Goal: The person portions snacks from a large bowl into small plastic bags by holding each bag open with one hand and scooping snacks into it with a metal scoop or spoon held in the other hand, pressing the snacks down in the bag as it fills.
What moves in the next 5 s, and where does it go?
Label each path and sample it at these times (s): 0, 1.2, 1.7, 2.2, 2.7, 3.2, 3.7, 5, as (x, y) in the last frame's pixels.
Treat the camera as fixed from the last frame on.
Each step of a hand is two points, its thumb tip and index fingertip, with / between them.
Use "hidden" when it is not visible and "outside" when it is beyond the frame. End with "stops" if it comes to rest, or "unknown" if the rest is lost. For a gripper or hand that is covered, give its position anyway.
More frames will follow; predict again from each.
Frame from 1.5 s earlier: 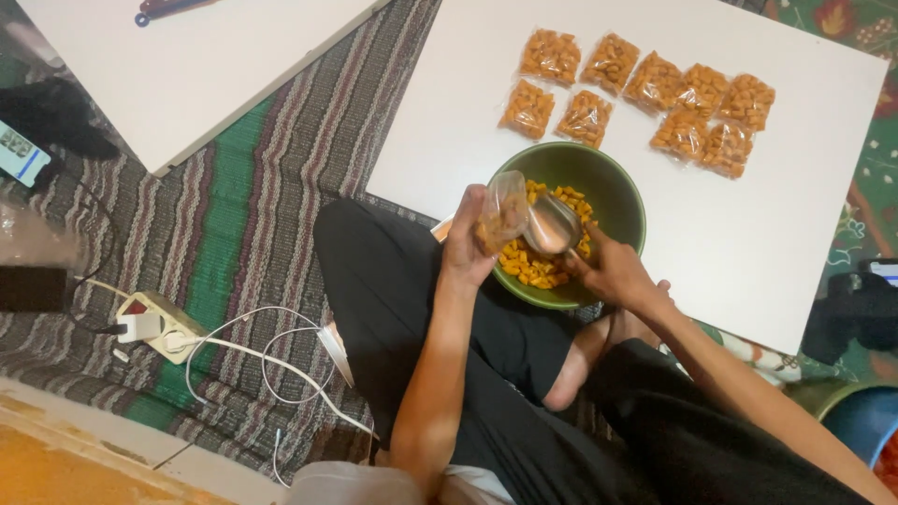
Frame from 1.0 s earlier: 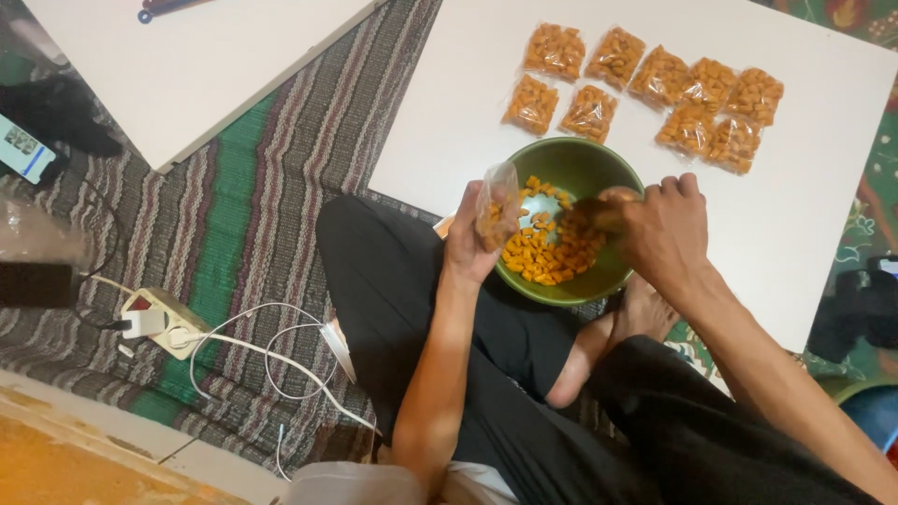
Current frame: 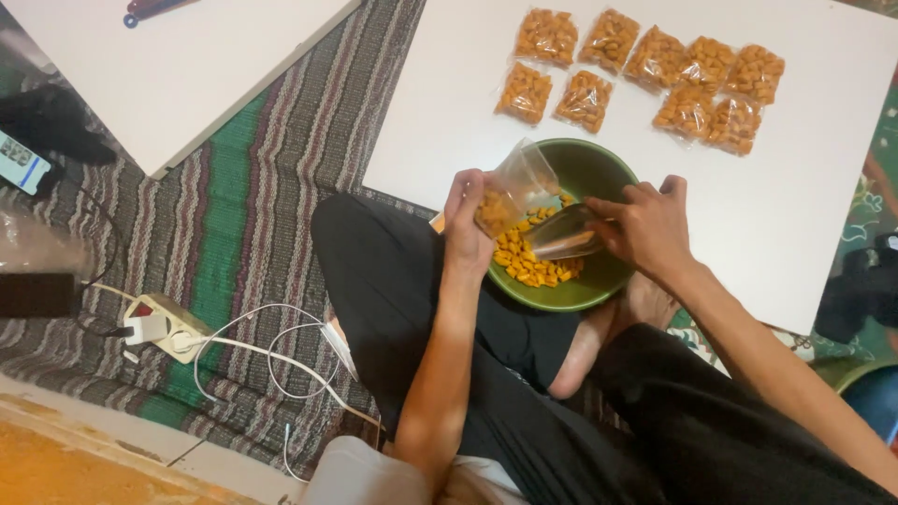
small clear plastic snack bag: (514, 189) (535, 207) (534, 216) (494, 192) (491, 194) (526, 205) (546, 217) (567, 206)
metal scoop: (565, 233) (670, 171) (636, 183) (567, 234) (554, 249) (671, 192) (640, 189) hidden
left hand: (470, 173)/(477, 178) (513, 200)/(510, 174) (520, 209)/(526, 178) (473, 191)/(470, 163) (468, 190)/(467, 162) (512, 212)/(500, 151) (535, 218)/(537, 169) (535, 197)/(542, 171)
right hand: (595, 222)/(588, 205) (744, 146)/(749, 107) (723, 145)/(720, 125) (600, 224)/(596, 203) (586, 234)/(579, 218) (724, 172)/(736, 150) (727, 154)/(740, 137) (590, 217)/(593, 211)

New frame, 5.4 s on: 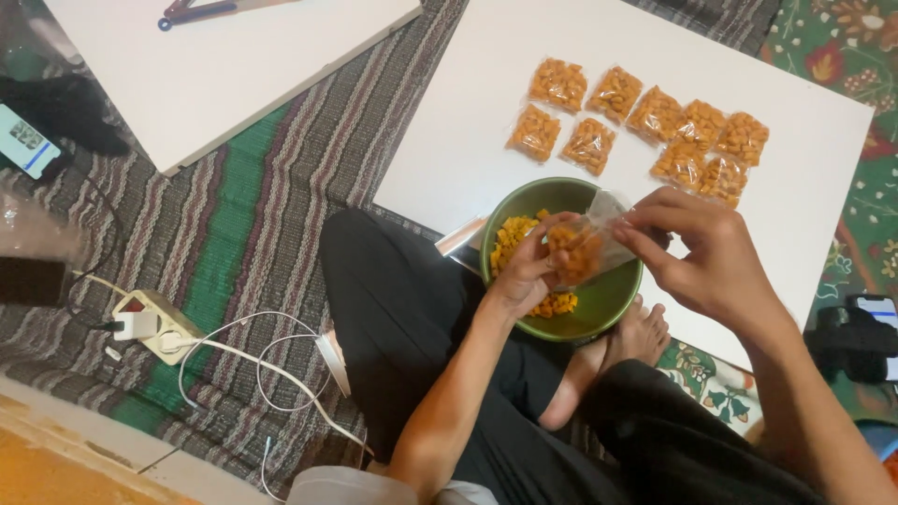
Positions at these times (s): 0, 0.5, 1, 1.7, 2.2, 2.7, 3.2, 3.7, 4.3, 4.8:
small clear plastic snack bag: (586, 241) (586, 239) (590, 233) (590, 240) (586, 238) (579, 230) (578, 233) (569, 237) (574, 241) (582, 239)
left hand: (566, 256)/(571, 214) (575, 244)/(565, 242) (594, 260)/(579, 217) (581, 252)/(571, 224) (586, 262)/(565, 228) (581, 246)/(557, 219) (579, 267)/(564, 221) (583, 253)/(563, 225) (578, 257)/(566, 216) (580, 267)/(568, 227)
right hand: (619, 241)/(613, 227) (587, 243)/(600, 249) (589, 253)/(596, 212) (608, 242)/(610, 212) (595, 254)/(595, 234) (582, 257)/(584, 227) (594, 243)/(599, 231) (578, 255)/(585, 225) (588, 253)/(592, 244) (598, 254)/(597, 243)

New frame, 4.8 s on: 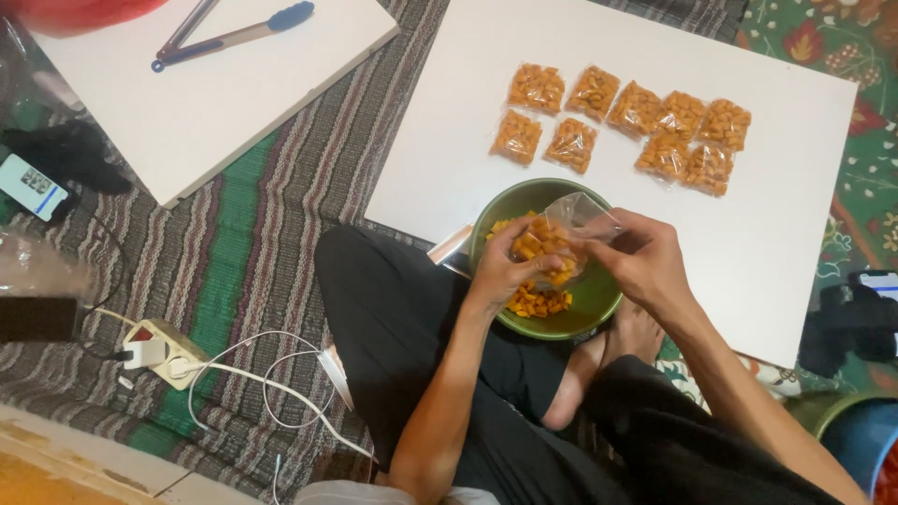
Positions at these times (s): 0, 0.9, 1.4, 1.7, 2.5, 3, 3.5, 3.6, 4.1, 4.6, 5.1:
small clear plastic snack bag: (563, 236) (574, 237) (564, 240) (565, 242) (557, 254) (572, 257) (580, 252) (582, 252) (558, 257) (555, 258) (550, 257)
left hand: (564, 264)/(549, 226) (534, 236)/(550, 212) (542, 240)/(536, 214) (531, 229)/(536, 227) (529, 227)/(550, 221) (523, 218)/(550, 225) (518, 218)/(559, 223) (523, 223)/(562, 222) (534, 244)/(555, 225) (545, 254)/(545, 235) (534, 246)/(541, 232)
right hand: (579, 250)/(575, 239) (578, 247)/(588, 207) (575, 250)/(599, 188) (575, 257)/(610, 208) (600, 269)/(583, 257) (600, 268)/(581, 231) (604, 272)/(580, 237) (610, 268)/(582, 227) (588, 271)/(575, 246) (577, 276)/(579, 251) (596, 274)/(572, 248)

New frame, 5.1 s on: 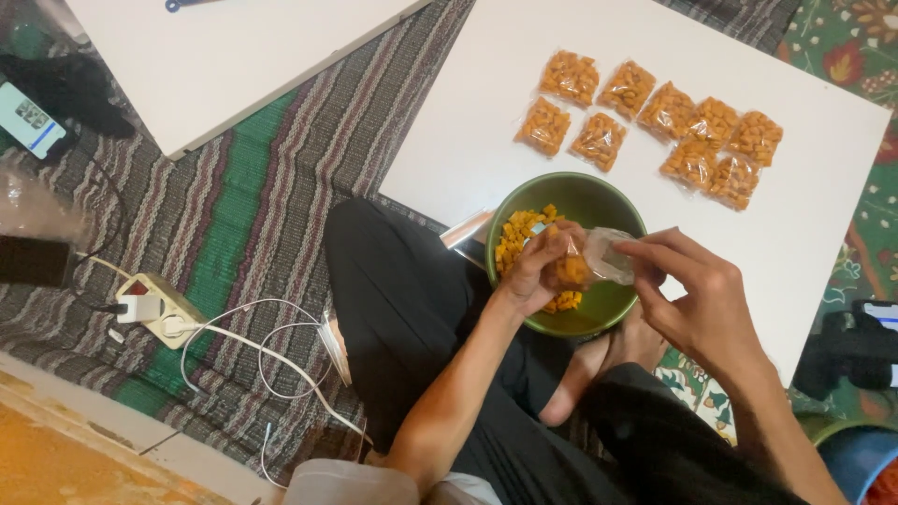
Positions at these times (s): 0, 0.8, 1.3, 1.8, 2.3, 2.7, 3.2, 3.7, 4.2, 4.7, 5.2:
small clear plastic snack bag: (585, 258) (549, 236) (473, 217) (463, 217) (494, 222) (486, 220) (488, 223) (488, 219) stops
metal scoop: hidden (587, 256) (588, 249) (555, 247) (576, 277) (578, 232) (570, 260) (592, 225) (586, 257) (592, 269) (585, 266)
left hand: (567, 244)/(574, 229) (519, 207)/(535, 204) (447, 189)/(477, 207) (450, 195)/(474, 203) (460, 190)/(493, 202) (460, 188)/(491, 201) (461, 190)/(490, 202) stops
right hand: (636, 283)/(614, 252) (651, 234)/(651, 221) (619, 254)/(616, 216) (570, 253)/(555, 241) (607, 272)/(587, 261) (601, 240)/(584, 220) (610, 264)/(603, 255) (618, 238)/(590, 212) (610, 272)/(597, 235) (627, 258)/(609, 236) (613, 257)/(594, 236)

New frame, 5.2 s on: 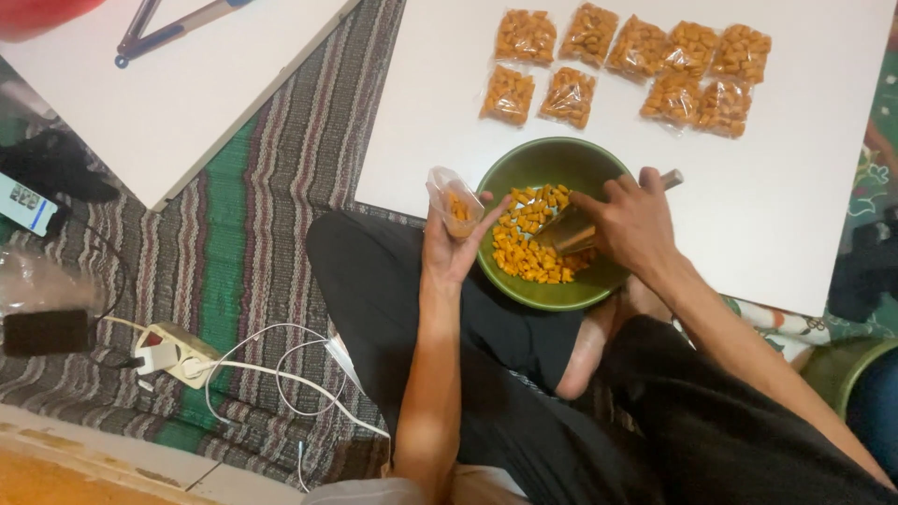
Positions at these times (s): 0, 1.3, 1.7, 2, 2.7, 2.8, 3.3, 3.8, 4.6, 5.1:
small clear plastic snack bag: (455, 203) (543, 209) (545, 211) (520, 203) (457, 203) (458, 203) (482, 206) (533, 210) (530, 207) (558, 209)
metal scoop: (575, 229) (644, 173) (606, 177) (637, 177) (554, 227) (548, 226) (580, 221) (610, 183) (563, 250) (554, 246)
left hand: (433, 186)/(453, 186) (505, 199)/(517, 189) (508, 203)/(528, 195) (494, 202)/(526, 194) (441, 204)/(464, 186) (442, 206)/(463, 186) (450, 202)/(468, 180) (515, 210)/(518, 186) (533, 207)/(516, 208) (541, 221)/(553, 205)
right hand: (601, 214)/(577, 196) (728, 127)/(707, 96) (713, 118)/(688, 88) (695, 143)/(709, 126) (583, 217)/(557, 195) (579, 222)/(553, 199) (629, 205)/(601, 175) (737, 124)/(694, 98) (601, 255)/(595, 217) (579, 208)/(577, 199)

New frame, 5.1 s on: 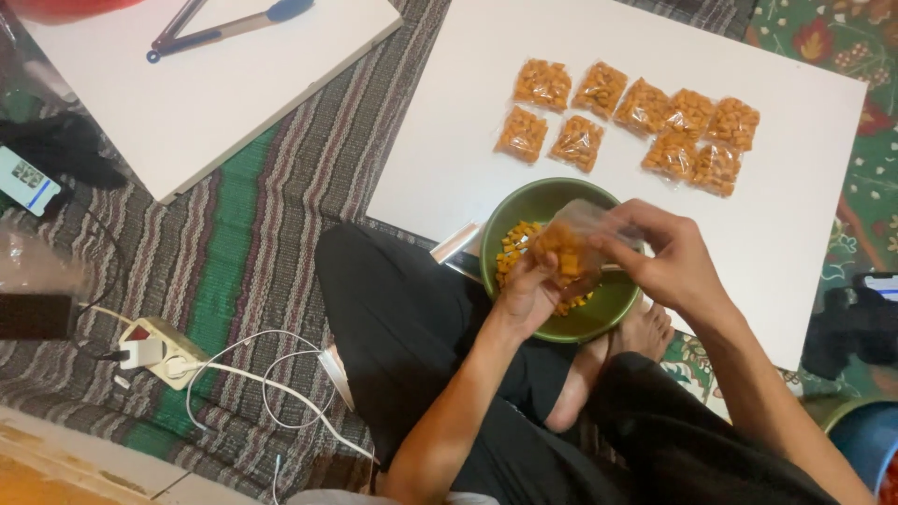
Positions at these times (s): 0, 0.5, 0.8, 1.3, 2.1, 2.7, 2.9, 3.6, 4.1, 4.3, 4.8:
small clear plastic snack bag: (571, 244) (573, 246) (578, 246) (577, 250) (572, 260) (575, 265) (537, 247) (508, 236) (505, 238) (515, 240) (543, 251)
metal scoop: (596, 272) (596, 272) (596, 272) (596, 272) (596, 272) (596, 272) (596, 272) (562, 268) (583, 262) (641, 245) (670, 217)
left hand: (551, 254)/(562, 240) (564, 254)/(559, 242) (568, 251)/(565, 246) (559, 240)/(558, 236) (564, 259)/(551, 232) (553, 264)/(555, 238) (514, 242)/(517, 221) (489, 235)/(491, 217) (492, 238)/(491, 219) (498, 244)/(500, 222) (526, 255)/(528, 230)
right hand: (594, 245)/(593, 237) (585, 265)/(584, 241) (581, 272)/(584, 242) (575, 273)/(579, 239) (609, 248)/(619, 221) (597, 288)/(609, 253) (615, 236)/(621, 224) (588, 255)/(578, 240) (617, 249)/(604, 229) (677, 234)/(671, 204) (751, 186)/(732, 148)

